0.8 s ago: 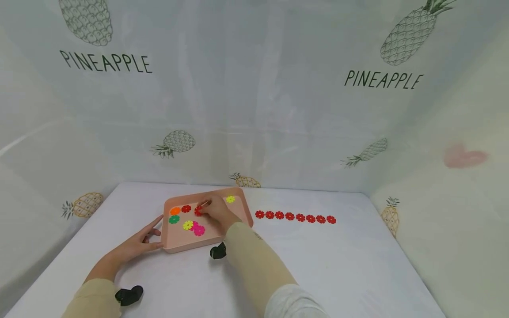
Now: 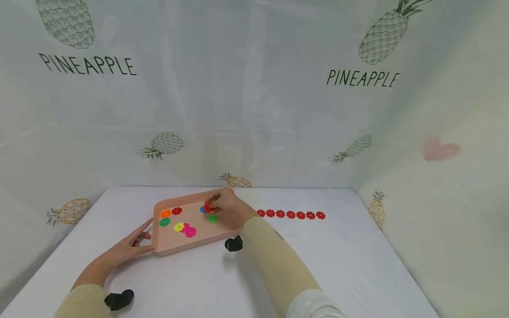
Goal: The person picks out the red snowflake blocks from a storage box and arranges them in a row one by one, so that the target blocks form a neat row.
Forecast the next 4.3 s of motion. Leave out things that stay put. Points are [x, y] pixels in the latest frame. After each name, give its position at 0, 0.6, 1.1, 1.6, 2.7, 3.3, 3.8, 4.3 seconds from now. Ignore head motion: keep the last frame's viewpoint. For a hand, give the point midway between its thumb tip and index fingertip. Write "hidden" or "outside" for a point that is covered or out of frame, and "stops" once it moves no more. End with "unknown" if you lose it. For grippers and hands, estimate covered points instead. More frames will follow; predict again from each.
red snowflake block: [208, 207] [224, 207] [238, 209] [254, 214] [288, 217] [304, 218] [315, 217] [324, 216]
right hand: [206, 207] [222, 208] [236, 209] [253, 213] [287, 220] [306, 220] [316, 218] [328, 216]

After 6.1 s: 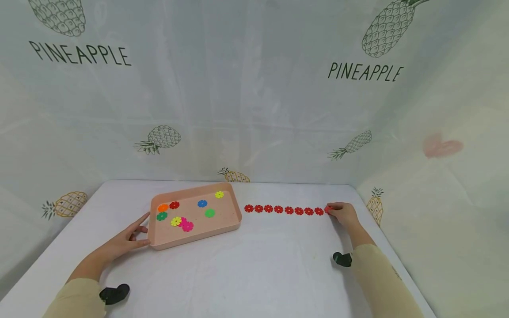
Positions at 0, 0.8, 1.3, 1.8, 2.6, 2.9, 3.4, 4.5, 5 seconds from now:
right hand: [333, 211] [333, 212] [332, 208] [314, 200] [275, 199] [259, 201] [235, 205] [189, 209] [181, 207]

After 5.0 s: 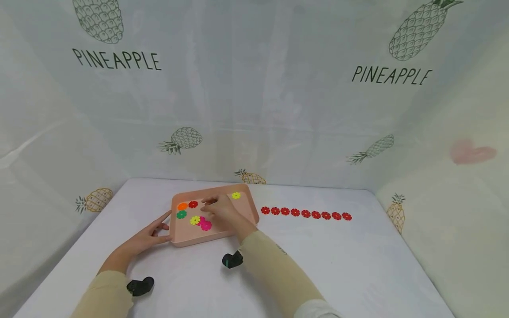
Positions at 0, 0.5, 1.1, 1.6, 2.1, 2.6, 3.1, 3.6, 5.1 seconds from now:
red snowflake block: [193, 204] [193, 204] [193, 204] [192, 205] [192, 204] [193, 205] [194, 207] [197, 206] [223, 204]
right hand: [201, 206] [196, 207] [190, 208] [190, 206] [190, 207] [193, 208] [193, 210] [194, 209] [220, 204]

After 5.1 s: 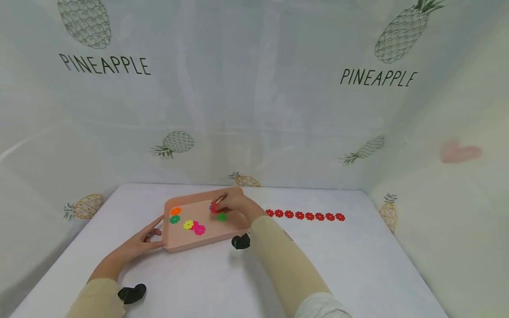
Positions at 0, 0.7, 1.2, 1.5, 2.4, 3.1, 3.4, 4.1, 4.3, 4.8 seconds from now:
red snowflake block: [215, 208] [236, 210] [249, 209] [257, 211] [292, 213] [321, 217] [330, 218] [344, 220] [347, 219] [351, 217]
right hand: [212, 208] [234, 210] [247, 210] [255, 211] [290, 215] [319, 215] [329, 217] [346, 220] [349, 219] [355, 217]

